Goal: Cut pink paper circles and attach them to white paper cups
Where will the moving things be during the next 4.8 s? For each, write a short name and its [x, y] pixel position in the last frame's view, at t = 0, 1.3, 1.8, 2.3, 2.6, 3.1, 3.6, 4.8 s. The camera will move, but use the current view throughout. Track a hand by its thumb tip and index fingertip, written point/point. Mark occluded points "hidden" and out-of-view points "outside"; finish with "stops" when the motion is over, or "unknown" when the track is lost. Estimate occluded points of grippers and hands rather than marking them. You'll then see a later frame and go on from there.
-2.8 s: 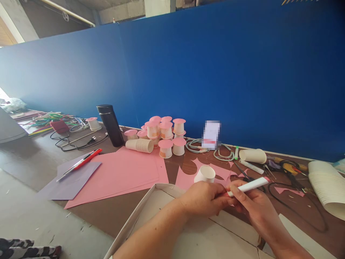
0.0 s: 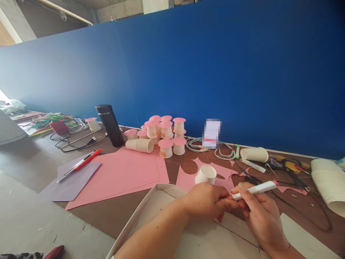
white marker pen: [254, 190] hidden hidden hidden [280, 185] [282, 186] [283, 185] [227, 191]
small red marker cap: hidden [220, 177] [186, 165] hidden hidden hidden hidden hidden
white paper cup: [206, 175] [206, 175] [206, 175] [206, 175] [214, 181] [216, 182] [210, 173] [193, 164]
left hand: [239, 204]/[227, 211] [222, 179]/[215, 185] [186, 165]/[185, 169] [194, 159]/[193, 153] [216, 179]/[213, 162] [214, 181]/[214, 164] [205, 169]/[202, 155] [188, 155]/[183, 147]

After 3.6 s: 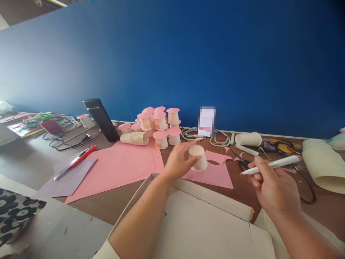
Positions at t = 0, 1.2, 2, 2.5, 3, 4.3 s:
white marker pen: [271, 165] [220, 175] [218, 175] [221, 174] [234, 170] [239, 168]
white paper cup: [198, 158] [181, 150] [182, 154] [188, 156] [198, 162] [201, 168]
left hand: [198, 156]/[195, 143] [181, 144]/[176, 136] [186, 149]/[181, 140] [192, 153]/[187, 141] [203, 161]/[198, 146] [207, 166]/[202, 150]
right hand: [254, 155]/[251, 165] [213, 174]/[204, 166] [211, 175]/[205, 167] [214, 173]/[207, 164] [222, 165]/[218, 158] [227, 163]/[223, 158]

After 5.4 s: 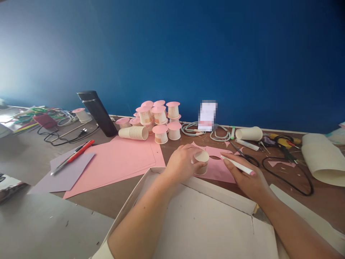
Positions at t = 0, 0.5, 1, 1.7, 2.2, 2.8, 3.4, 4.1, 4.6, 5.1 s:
white marker pen: [237, 165] [237, 166] [228, 164] [223, 171] [223, 173] [223, 172] [221, 173] [220, 174] [221, 172] [226, 168]
right hand: [225, 160]/[221, 155] [225, 161]/[218, 157] [217, 165]/[217, 167] [214, 171]/[214, 174] [214, 172]/[213, 176] [215, 172]/[213, 174] [214, 173]/[212, 175] [213, 174]/[209, 175] [214, 172]/[214, 175] [216, 168]/[218, 175]

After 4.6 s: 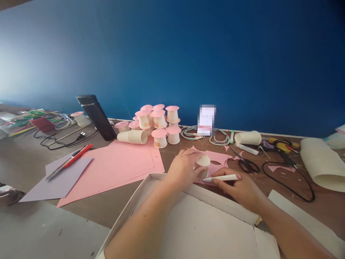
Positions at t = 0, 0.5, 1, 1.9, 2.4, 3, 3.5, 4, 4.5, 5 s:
white marker pen: [222, 178] [226, 173] [228, 169] [225, 162] [220, 157] [217, 150] [217, 149] [216, 150] [216, 153] [229, 148]
white paper cup: [202, 166] [202, 166] [202, 166] [202, 166] [202, 166] [202, 166] [202, 166] [196, 165] [178, 137] [188, 148]
left hand: [205, 167]/[206, 156] [206, 167]/[206, 157] [205, 167]/[207, 156] [205, 168]/[207, 157] [206, 167]/[207, 159] [206, 166]/[204, 149] [208, 167]/[203, 147] [202, 156]/[194, 139] [176, 134]/[171, 128] [188, 144]/[182, 136]
right hand: [214, 177]/[214, 181] [216, 174]/[218, 180] [217, 171]/[220, 177] [216, 162]/[222, 172] [213, 158]/[216, 163] [210, 156]/[212, 160] [207, 154]/[211, 159] [204, 153]/[212, 159] [208, 152]/[213, 156] [218, 148]/[222, 151]

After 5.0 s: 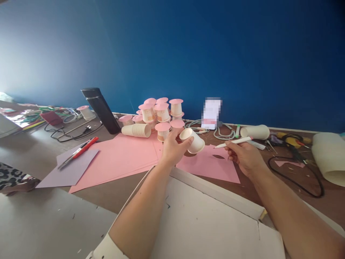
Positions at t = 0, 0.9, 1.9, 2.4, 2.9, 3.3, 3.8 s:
white marker pen: [234, 142] [234, 143] [225, 148] [225, 146] [226, 146] [227, 147] [222, 145]
white paper cup: [192, 141] [204, 158] [206, 159] [206, 159] [202, 165] stops
left hand: [192, 138]/[185, 129] [210, 160]/[205, 143] [211, 162]/[207, 146] [213, 162]/[207, 148] [210, 164]/[205, 151] [208, 165]/[207, 153] [210, 164]/[208, 154]
right hand: [223, 141]/[226, 145] [223, 143]/[226, 146] [216, 151]/[219, 156] [215, 150]/[218, 157] unknown

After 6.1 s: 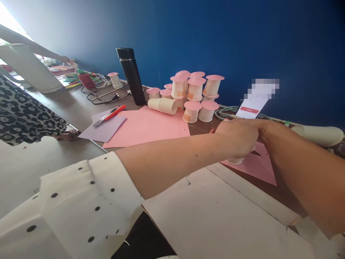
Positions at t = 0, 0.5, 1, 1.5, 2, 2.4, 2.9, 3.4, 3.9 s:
white marker pen: hidden hidden [302, 196] [229, 167] [228, 166] [229, 167] [239, 175] [250, 183] [333, 166]
left hand: [241, 154]/[245, 149] [243, 151]/[242, 144] [243, 153]/[244, 139] [240, 151]/[242, 140] unknown

